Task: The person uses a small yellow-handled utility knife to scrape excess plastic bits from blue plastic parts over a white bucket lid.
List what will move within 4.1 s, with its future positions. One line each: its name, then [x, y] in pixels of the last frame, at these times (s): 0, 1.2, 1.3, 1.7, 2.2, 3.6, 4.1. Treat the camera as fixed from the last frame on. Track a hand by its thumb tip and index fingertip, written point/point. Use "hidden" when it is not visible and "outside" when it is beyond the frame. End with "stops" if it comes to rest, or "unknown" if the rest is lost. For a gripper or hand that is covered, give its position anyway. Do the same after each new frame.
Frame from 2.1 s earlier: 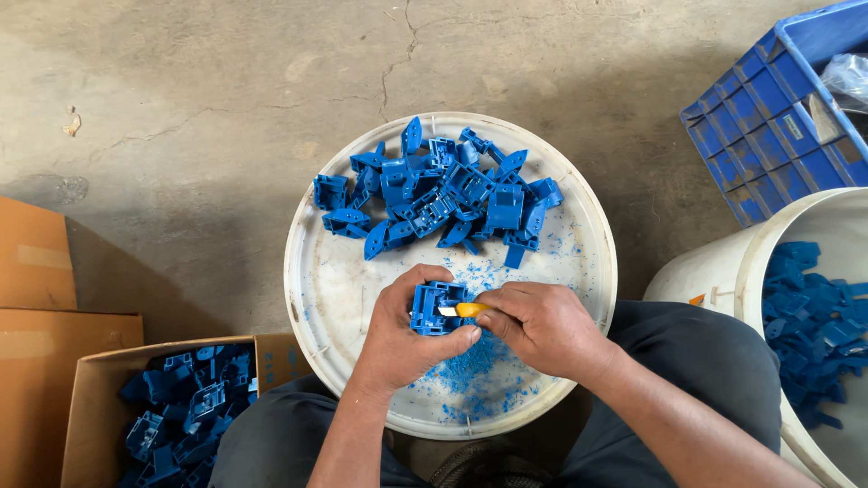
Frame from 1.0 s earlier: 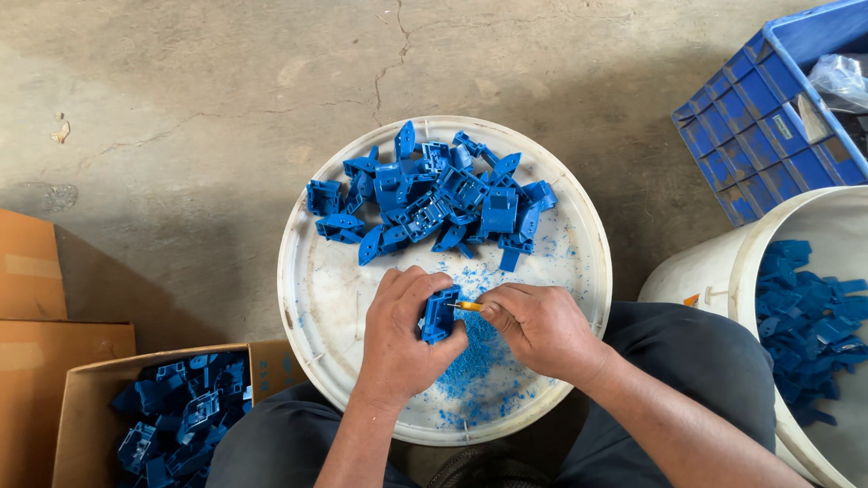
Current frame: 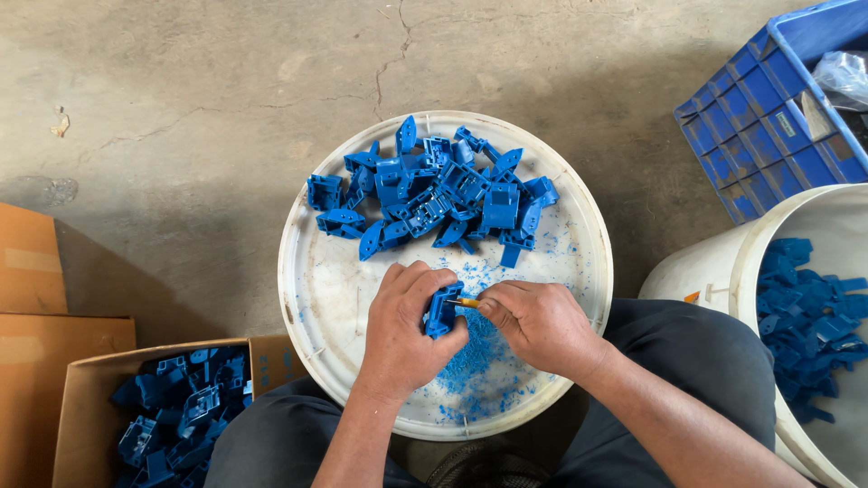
left hand: [458, 320]/[453, 282] [476, 311]/[441, 283] [474, 309]/[440, 280] [480, 317]/[441, 280] [478, 314]/[443, 281] [478, 317]/[444, 276] [471, 320]/[446, 278]
right hand: [477, 305]/[486, 309] [484, 306]/[464, 278] [482, 303]/[467, 289] [478, 300]/[478, 305] [482, 309]/[477, 311] [486, 305]/[477, 285] [478, 312]/[468, 287]

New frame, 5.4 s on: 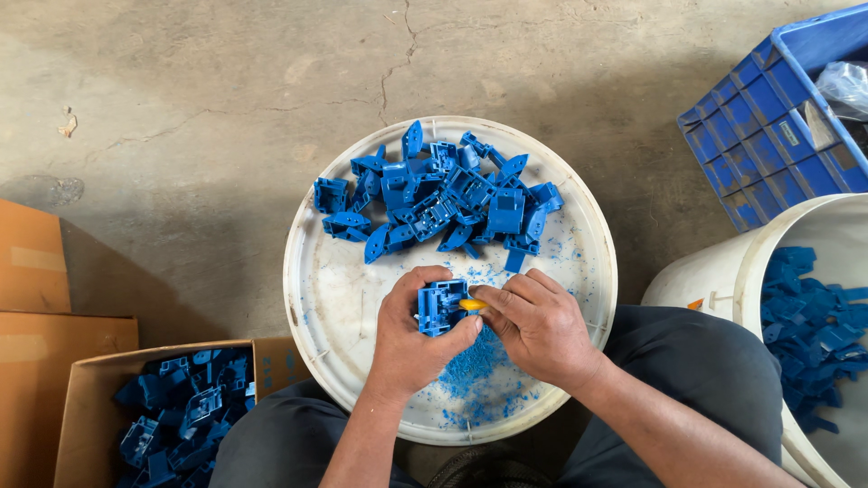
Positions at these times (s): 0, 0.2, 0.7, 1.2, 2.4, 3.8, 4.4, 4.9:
yellow-handled utility knife: [471, 305] [471, 306] [471, 306] [471, 323] [476, 323] [503, 303] [507, 345] [520, 365]
blue plastic housing part: [442, 306] [442, 307] [441, 310] [449, 321] [448, 320] [397, 329] [408, 444] [455, 369]
left hand: [476, 325]/[454, 282] [476, 324]/[454, 282] [476, 326]/[452, 285] [473, 339]/[463, 299] [481, 346]/[466, 299] [423, 349]/[389, 315] [465, 483]/[403, 411] [464, 378]/[439, 347]
right hand: [482, 315]/[477, 291] [483, 315]/[476, 291] [482, 313]/[477, 293] [482, 326]/[488, 327] [486, 334]/[480, 310] [508, 313]/[503, 302] [488, 364]/[476, 354] [496, 395]/[487, 363]

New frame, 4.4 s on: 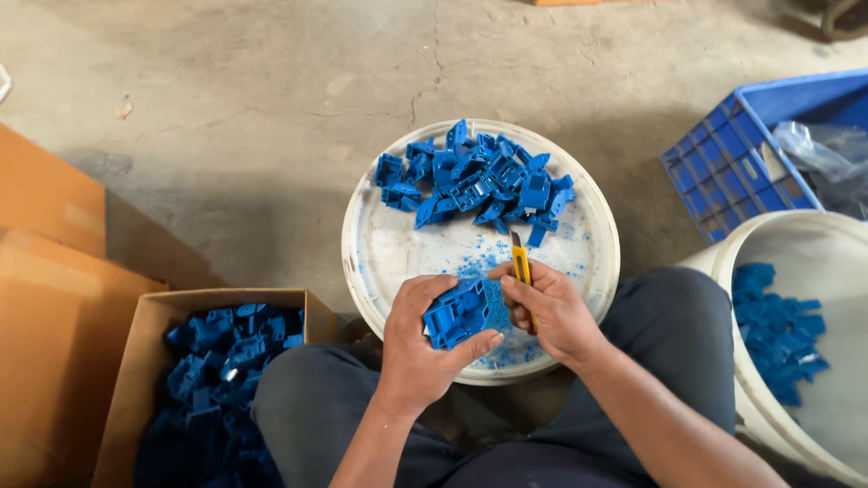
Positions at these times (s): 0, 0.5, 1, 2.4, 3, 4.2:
yellow-handled utility knife: [522, 270] [534, 281] [563, 264] [523, 268] [522, 275] [515, 286]
blue plastic housing part: [456, 313] [480, 287] [495, 235] [474, 274] [475, 280] [488, 285]
left hand: [499, 344]/[454, 286] [487, 295]/[469, 267] [489, 256]/[484, 238] [480, 259]/[475, 252] [451, 256]/[468, 256] [462, 278]/[477, 273]
right hand: [507, 284]/[495, 280] [516, 301]/[506, 282] [525, 287]/[540, 247] [503, 293]/[502, 277] [527, 280]/[510, 267] [520, 285]/[513, 295]

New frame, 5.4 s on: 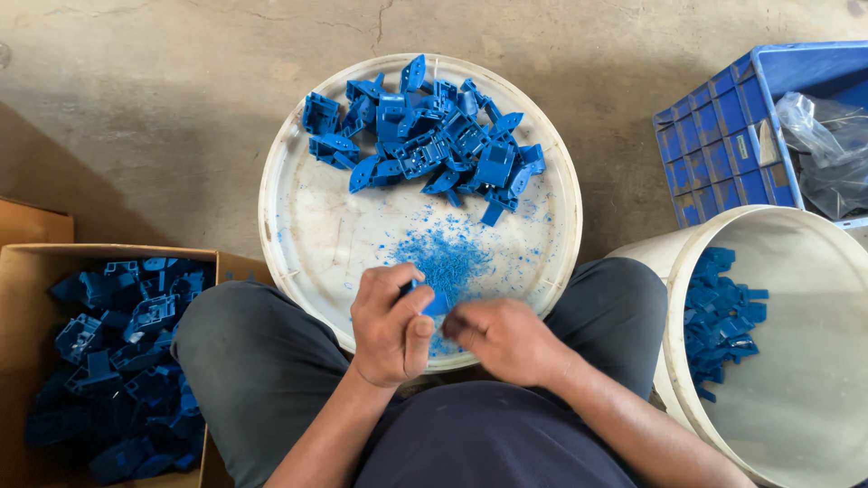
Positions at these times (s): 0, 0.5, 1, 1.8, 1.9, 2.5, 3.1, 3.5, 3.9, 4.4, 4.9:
yellow-handled utility knife: hidden [480, 300] [464, 304] [463, 307] [461, 312] [466, 310] [485, 309] [469, 307] [471, 304] [472, 307] [470, 300]
blue plastic housing part: [426, 298] [422, 294] [420, 319] [414, 318] [412, 316] [401, 325] [403, 329] [409, 329] [401, 324] [412, 314] [419, 323]
left hand: [434, 312]/[434, 292] [385, 279]/[415, 271] [402, 287]/[418, 282] [397, 272]/[403, 297] [396, 271]/[400, 297] [384, 277]/[397, 296] [388, 278]/[406, 295] [394, 278]/[407, 299] [381, 272]/[403, 290] [380, 291]/[403, 282] [405, 285]/[422, 278]
right hand: [453, 323]/[453, 326] [449, 317]/[455, 286] [436, 316]/[452, 304] [426, 336]/[465, 312] [426, 334]/[464, 316] [444, 340]/[436, 302] [471, 277]/[469, 290] [446, 324]/[448, 320] [455, 311]/[452, 304] [443, 330]/[444, 308] [447, 320]/[446, 310]

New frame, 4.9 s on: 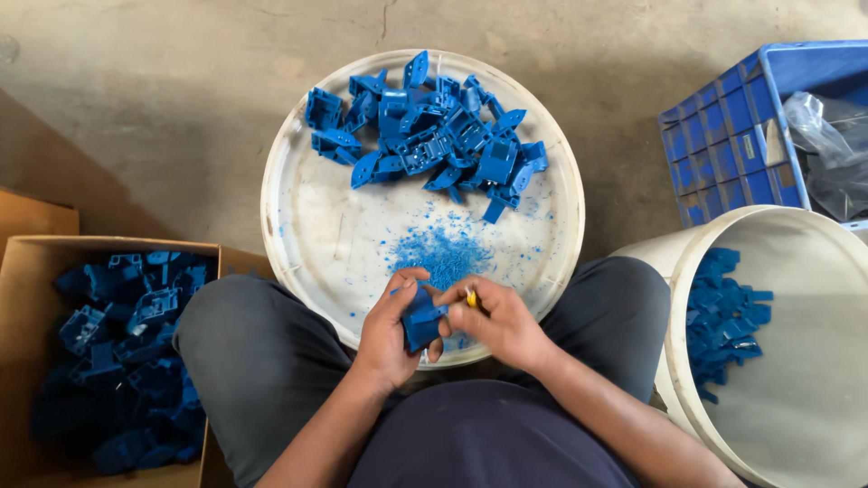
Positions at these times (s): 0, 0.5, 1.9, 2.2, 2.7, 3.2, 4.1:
yellow-handled utility knife: [472, 300] [461, 316] [490, 311] [429, 248] [407, 178] [436, 234] [458, 303]
blue plastic housing part: [376, 168] [376, 168] [376, 168] [376, 168] [341, 176] [368, 235] [439, 308]
left hand: [409, 284]/[425, 278] [414, 285]/[434, 285] [173, 329]/[143, 314] [296, 272]/[276, 242] [370, 231]/[340, 205] [391, 242]/[379, 216] [410, 269]/[418, 271]
right hand: [449, 319]/[449, 309] [432, 335]/[462, 316] [468, 315]/[477, 317] [415, 264]/[418, 247] [380, 190]/[358, 174] [403, 241]/[412, 224] [428, 363]/[443, 297]

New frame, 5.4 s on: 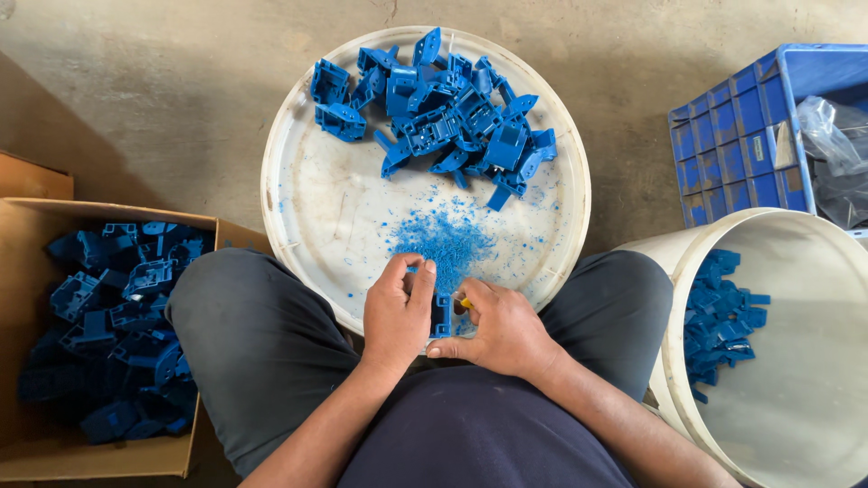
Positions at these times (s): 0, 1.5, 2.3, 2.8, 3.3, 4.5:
yellow-handled utility knife: [465, 302] [472, 276] [458, 278] [455, 285] [454, 290] [444, 278]
blue plastic housing part: [441, 313] [428, 284] [423, 292] [426, 294] [427, 291] [427, 283]
left hand: [431, 264]/[427, 265] [405, 250]/[421, 260] [403, 256]/[418, 265] [407, 255]/[420, 268] [411, 252]/[418, 279] [402, 254]/[406, 255]
right hand: [431, 359]/[464, 304] [448, 286]/[453, 274] [420, 315]/[453, 283] [422, 312]/[457, 292] [424, 302]/[458, 294] [423, 304]/[454, 289]

